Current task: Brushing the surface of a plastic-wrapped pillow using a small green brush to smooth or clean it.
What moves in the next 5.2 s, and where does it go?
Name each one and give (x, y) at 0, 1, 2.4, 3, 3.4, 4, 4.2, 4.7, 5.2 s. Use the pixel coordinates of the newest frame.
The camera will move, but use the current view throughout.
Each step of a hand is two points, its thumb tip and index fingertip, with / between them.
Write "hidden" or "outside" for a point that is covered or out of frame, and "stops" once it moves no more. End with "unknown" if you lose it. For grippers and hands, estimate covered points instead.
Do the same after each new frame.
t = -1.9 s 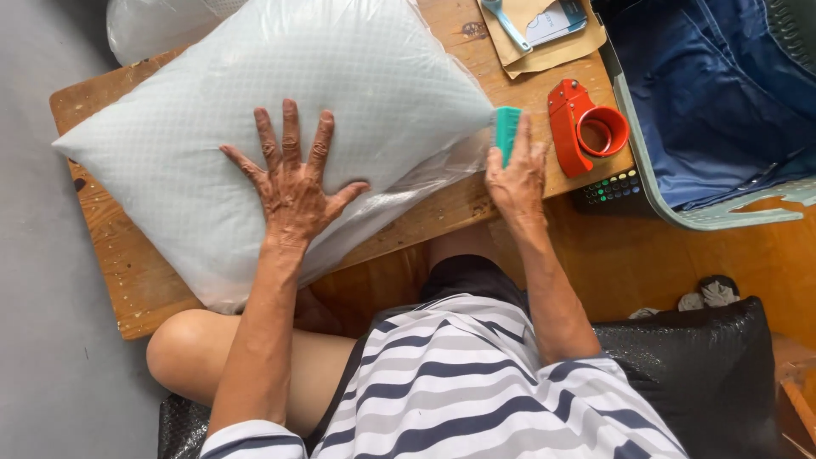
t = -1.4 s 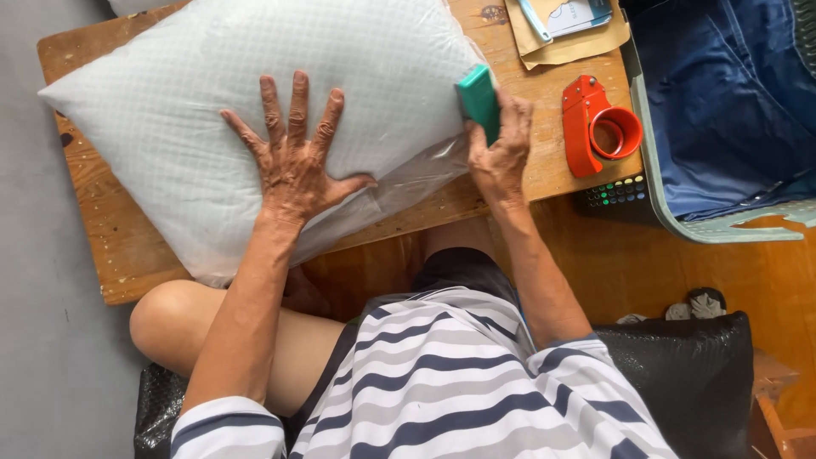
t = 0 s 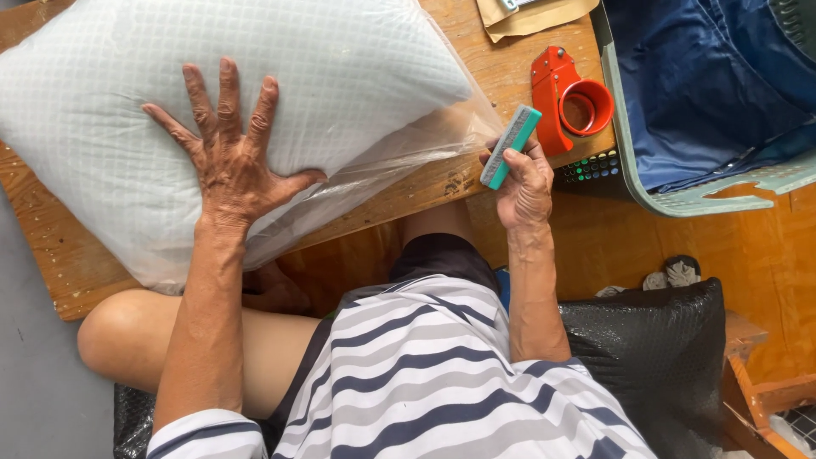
plastic-wrapped white pillow: (229, 108) (228, 101) (204, 105) (196, 117) (237, 112) (222, 110) (218, 115) (208, 111) (197, 126)
small green brush: (510, 147) (384, 95) (346, 135) (393, 186) (388, 58) (270, 279) (315, 164) (253, 285) (206, 253)
left hand: (338, 173)/(273, 81) (280, 153)/(215, 54) (304, 171)/(246, 71) (310, 178)/(247, 75) (112, 144)/outside (124, 173)/(59, 192) (97, 184)/(81, 183) (84, 178)/(92, 193) (73, 214)/(112, 189)
right hand: (507, 151)/(512, 132) (365, 114)/(414, 60) (364, 133)/(331, 131) (418, 191)/(381, 175) (391, 79)/(401, 24) (288, 286)/(253, 266) (327, 172)/(311, 148) (275, 290)/(243, 269) (242, 246)/(188, 241)

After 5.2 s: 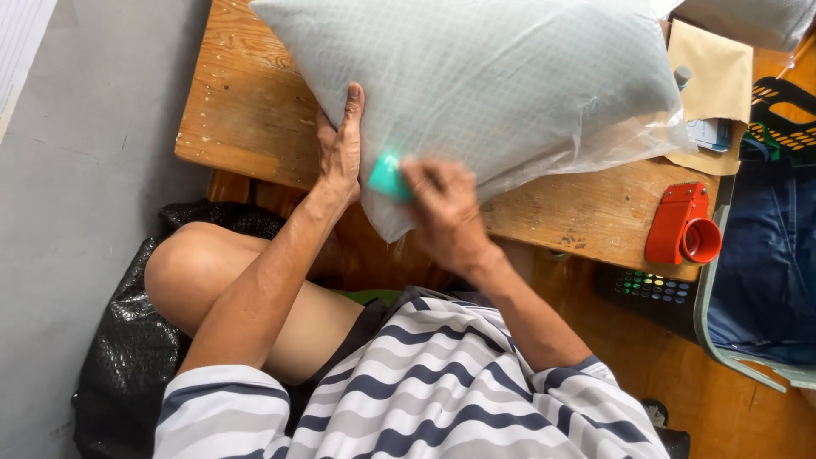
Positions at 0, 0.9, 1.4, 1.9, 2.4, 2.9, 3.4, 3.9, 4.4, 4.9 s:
plastic-wrapped white pillow: (472, 83) (470, 77) (455, 77) (476, 78) (479, 69) (491, 66) (496, 67) (490, 65) (496, 82) (505, 77)
small green brush: (395, 179) (362, 179) outside (423, 75) (421, 73) (384, 71) (336, 77) (450, 183) outside outside
left hand: (356, 85)/(338, 82) (277, 75)/(338, 76) (280, 102)/(313, 74) (328, 98)/(275, 71) (452, 86)/(375, 15) (406, 82)/(388, 41) (355, 86)/(321, 45) (467, 197)/(448, 163) (492, 17)/outside outside
right hand: (413, 191)/(408, 161) (367, 202)/(359, 163) outside (413, 92)/(443, 53) (508, 61)/(494, 26) (541, 14)/outside (538, 13)/outside (556, 23)/outside (578, 54)/(593, 3) (566, 65)/(575, 7)

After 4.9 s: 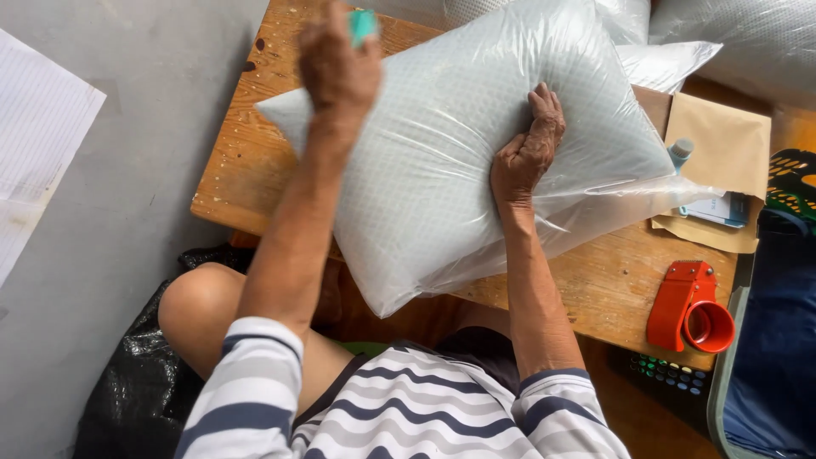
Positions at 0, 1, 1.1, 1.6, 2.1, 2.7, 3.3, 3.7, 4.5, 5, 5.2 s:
plastic-wrapped white pillow: (472, 153) (462, 155) (469, 157) (473, 159) (474, 148) (458, 154) (480, 145) (476, 132) (473, 140) (449, 142) (454, 147)
small green brush: (361, 29) hidden hidden (220, 108) (271, 101) (311, 226) (618, 170) (746, 141) (722, 162) stops
left hand: (363, 37)/(348, 16) (446, 35)/(456, 2) (397, 53)/(392, 31) (225, 114)/(211, 110) (282, 103)/(269, 98) (302, 220)/(294, 217) (489, 286)/(485, 217) (403, 223)/(457, 212) (380, 229)/(344, 115) (332, 133)/(308, 124) (339, 126)/(308, 105)
right hand: (532, 142)/(531, 94) (532, 141)/(527, 101) (531, 139)/(523, 101) (529, 142)/(523, 98) (529, 135)/(520, 95) (534, 125)/(534, 84) (621, 199)/(648, 176) (732, 166)/(760, 159) (678, 183)/(685, 175) (613, 202)/(619, 185) (614, 225)/(625, 211)

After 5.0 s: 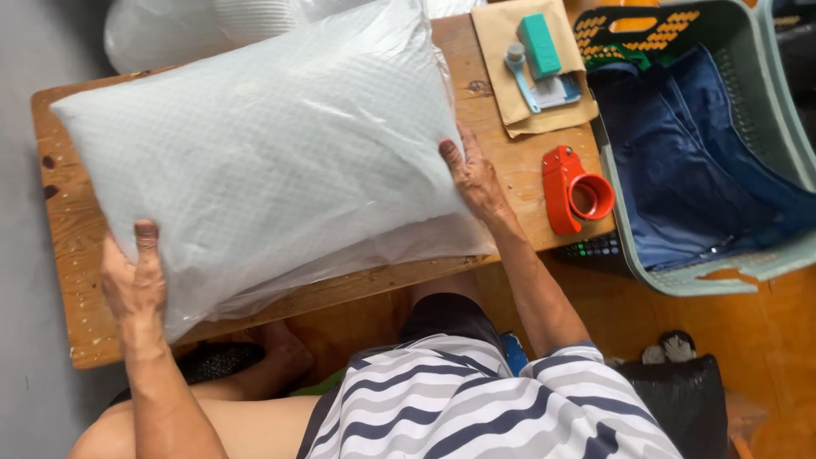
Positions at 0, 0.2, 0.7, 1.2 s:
plastic-wrapped white pillow: (274, 166) (283, 167) (321, 165) (332, 167)
left hand: (145, 223)/(132, 220) (154, 210)/(120, 201) (320, 204)/(264, 150) (325, 209)/(272, 157)
right hand: (447, 142)/(457, 118) (464, 160)/(476, 137) (722, 166)/(717, 157) (723, 204)/(718, 194)

